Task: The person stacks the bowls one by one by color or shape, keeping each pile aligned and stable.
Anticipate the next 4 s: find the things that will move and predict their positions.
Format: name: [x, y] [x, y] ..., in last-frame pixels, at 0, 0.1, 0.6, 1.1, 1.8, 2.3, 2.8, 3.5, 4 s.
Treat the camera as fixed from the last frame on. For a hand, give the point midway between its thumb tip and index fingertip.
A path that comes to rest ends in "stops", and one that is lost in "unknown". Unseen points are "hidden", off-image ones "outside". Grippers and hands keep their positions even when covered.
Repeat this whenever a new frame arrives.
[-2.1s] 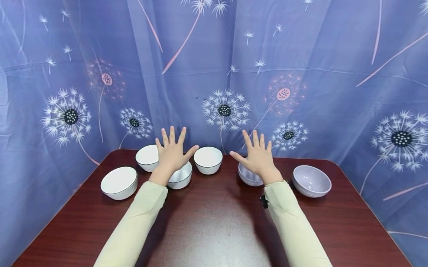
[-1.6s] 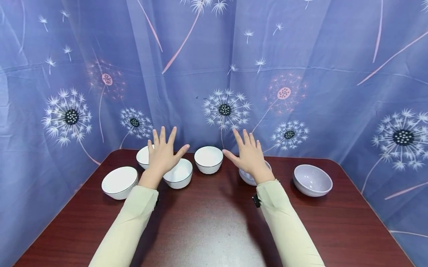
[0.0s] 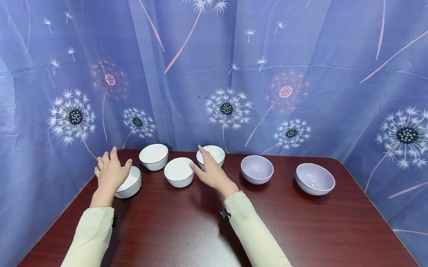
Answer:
left hand: [124, 153] [122, 154] [117, 160] [110, 167] [112, 177] [115, 180] stops
right hand: [197, 154] [196, 156] [192, 163] [193, 165] [192, 169] stops

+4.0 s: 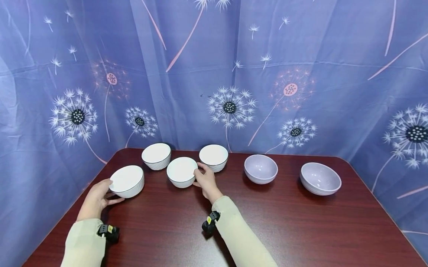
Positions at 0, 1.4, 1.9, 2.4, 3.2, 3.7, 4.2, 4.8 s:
white bowl with dark rim: [127, 182] [127, 182] [127, 182] [126, 182] [127, 181] [132, 176] [140, 172] [154, 166]
white bowl with dark rim: [183, 172] [184, 179] [184, 183] [187, 185] [187, 186] [187, 185] [187, 185] [187, 195]
left hand: [115, 181] [116, 181] [117, 181] [117, 180] [115, 180] [120, 176] [128, 170] [141, 163]
right hand: [198, 168] [202, 171] [203, 174] [205, 176] stops

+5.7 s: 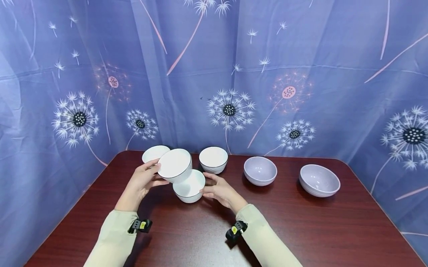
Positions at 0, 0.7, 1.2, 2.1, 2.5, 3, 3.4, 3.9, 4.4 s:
white bowl with dark rim: [175, 165] [183, 171] [186, 175] [189, 180] stops
left hand: [163, 162] [172, 166] [175, 168] [178, 171] [177, 174] [177, 174] [176, 174] [171, 168] [161, 156]
right hand: [204, 182] [204, 182] [204, 182] [205, 183] [205, 183] [205, 182] [205, 181] [214, 168] [219, 156]

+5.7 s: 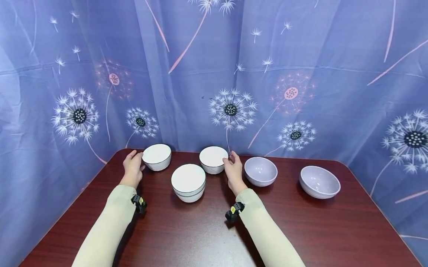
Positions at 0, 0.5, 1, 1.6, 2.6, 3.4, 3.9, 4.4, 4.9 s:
left hand: [141, 152] [145, 156] [148, 159] [147, 160] [156, 164] [169, 166] [177, 167] stops

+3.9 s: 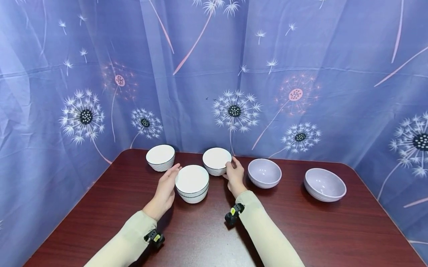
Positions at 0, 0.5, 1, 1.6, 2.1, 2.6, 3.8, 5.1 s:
white bowl with dark rim: [217, 161] [217, 159] [214, 158] [212, 153] [207, 154] [203, 158] [190, 169] [189, 175]
left hand: [181, 168] [183, 170] [182, 169] [183, 170] [183, 170] [186, 174] [185, 178] [186, 178]
right hand: [233, 161] [233, 160] [230, 157] [229, 151] [225, 150] [220, 153] [208, 162] [206, 166]

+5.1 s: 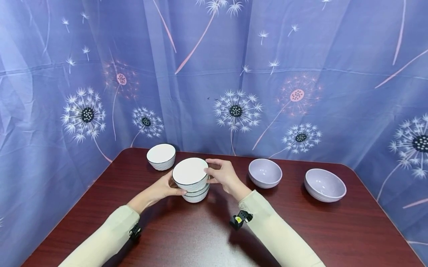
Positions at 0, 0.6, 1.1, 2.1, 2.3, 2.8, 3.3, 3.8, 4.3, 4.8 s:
left hand: [187, 178] [187, 179] [187, 179] [187, 178] [186, 178] [177, 172] [152, 153] [144, 154] [148, 158] [151, 159]
right hand: [208, 166] [208, 167] [209, 168] [211, 168] [211, 168] [207, 168] [204, 173] stops

